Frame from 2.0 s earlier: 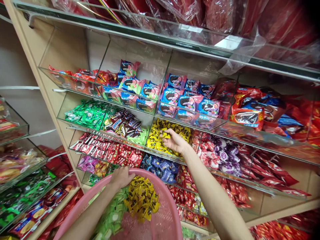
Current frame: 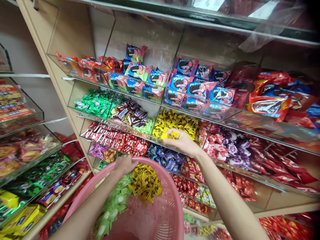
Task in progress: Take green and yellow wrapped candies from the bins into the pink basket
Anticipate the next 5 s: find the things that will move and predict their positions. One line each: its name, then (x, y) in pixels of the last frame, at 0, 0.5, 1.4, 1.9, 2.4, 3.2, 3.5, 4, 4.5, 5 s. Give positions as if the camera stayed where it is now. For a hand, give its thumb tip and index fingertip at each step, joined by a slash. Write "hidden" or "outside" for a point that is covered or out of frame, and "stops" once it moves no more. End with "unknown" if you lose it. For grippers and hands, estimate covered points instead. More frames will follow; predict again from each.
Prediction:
pink plastic basket: (130, 207) (129, 209) (128, 210) (128, 205) (130, 200) (130, 197) stops
handful of yellow wrapped candies: (170, 135) (133, 191) hidden hidden hidden hidden hidden hidden hidden hidden
handful of yellow wrapped candies: hidden hidden hidden hidden hidden hidden hidden hidden (165, 128) (173, 130)
right hand: (165, 140)/(165, 137) (135, 197)/(134, 194) (134, 183)/(132, 181) (129, 189)/(133, 180) (158, 130)/(159, 130) (162, 139)/(160, 135) (163, 137)/(166, 135) (166, 130)/(166, 132) (159, 131)/(161, 131) (169, 130)/(166, 132)

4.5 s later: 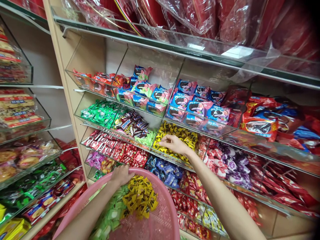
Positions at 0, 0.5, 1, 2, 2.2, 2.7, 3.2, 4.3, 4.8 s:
handful of yellow wrapped candies: (166, 141) (174, 144) (161, 144) (132, 186) (131, 187) hidden hidden hidden hidden
right hand: (161, 143)/(162, 143) (170, 143)/(167, 144) (159, 151)/(158, 146) (133, 188)/(130, 184) (132, 190)/(129, 186) (130, 191)/(132, 181) (173, 139)/(176, 138) (169, 148)/(173, 146) (169, 148)/(171, 145)

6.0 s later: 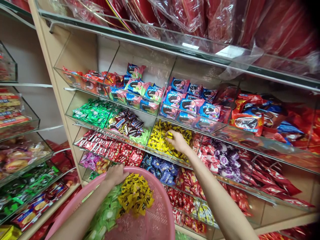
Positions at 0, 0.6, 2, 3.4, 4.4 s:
pink plastic basket: (119, 214) (117, 222) (119, 221) (132, 218) (145, 221)
handful of yellow wrapped candies: (170, 136) (165, 141) (138, 183) hidden hidden
left hand: (128, 171)/(123, 171) (127, 172)/(123, 171) (128, 172)/(124, 171) (139, 184)/(135, 181) (147, 184)/(142, 180)
right hand: (166, 138)/(166, 135) (166, 144)/(163, 142) (134, 188)/(139, 176) (176, 141)/(174, 136) (178, 140)/(174, 136)

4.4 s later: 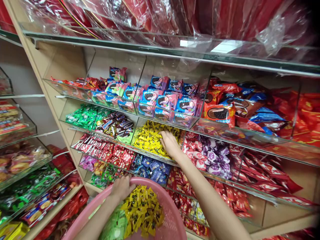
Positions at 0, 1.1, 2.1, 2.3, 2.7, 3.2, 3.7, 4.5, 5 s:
pink plastic basket: (130, 220) (134, 208) (135, 212) (133, 210) (133, 210) (132, 216) (130, 215) (130, 197) (128, 202)
handful of yellow wrapped candies: hidden hidden (163, 132) (161, 133) (161, 141) (157, 138) (135, 184) hidden hidden
left hand: (134, 183)/(131, 180) (138, 174)/(136, 170) (138, 174)/(137, 170) (137, 174)/(136, 170) (136, 173)/(135, 169) (135, 173)/(134, 170) (134, 170)/(134, 170) (130, 172)/(131, 173) (129, 177)/(131, 175)
right hand: (162, 139)/(159, 134) (161, 146)/(156, 141) (163, 127)/(161, 127) (154, 134)/(156, 133) (162, 148)/(158, 143) (153, 141)/(154, 137) (138, 187)/(136, 185) (137, 192)/(134, 182) (134, 194)/(134, 186)

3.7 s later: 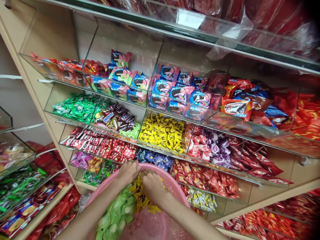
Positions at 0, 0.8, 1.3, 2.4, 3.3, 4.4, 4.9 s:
pink plastic basket: (139, 210) (136, 193) (135, 197) (137, 200) (137, 204) stops
left hand: (139, 165)/(138, 165) (135, 167)/(135, 168) (134, 172)/(134, 170) (139, 173)/(136, 173) (139, 172)/(136, 171) (137, 170)/(131, 171) (137, 170)/(132, 171)
right hand: (147, 182)/(143, 180) (144, 187)/(140, 177) (141, 189)/(140, 181) (141, 186)/(142, 178) (175, 131)/(173, 131) unknown

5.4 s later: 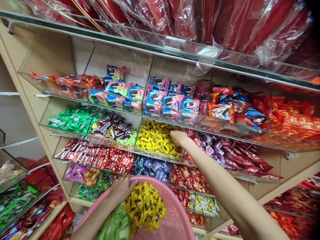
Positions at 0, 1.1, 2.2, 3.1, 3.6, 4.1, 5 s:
pink plastic basket: (137, 218) (136, 216) (136, 218) (137, 227) (134, 232) (134, 238) (134, 239)
handful of yellow wrapped candies: hidden hidden (162, 138) (164, 139) (160, 156) (134, 221) (132, 225)

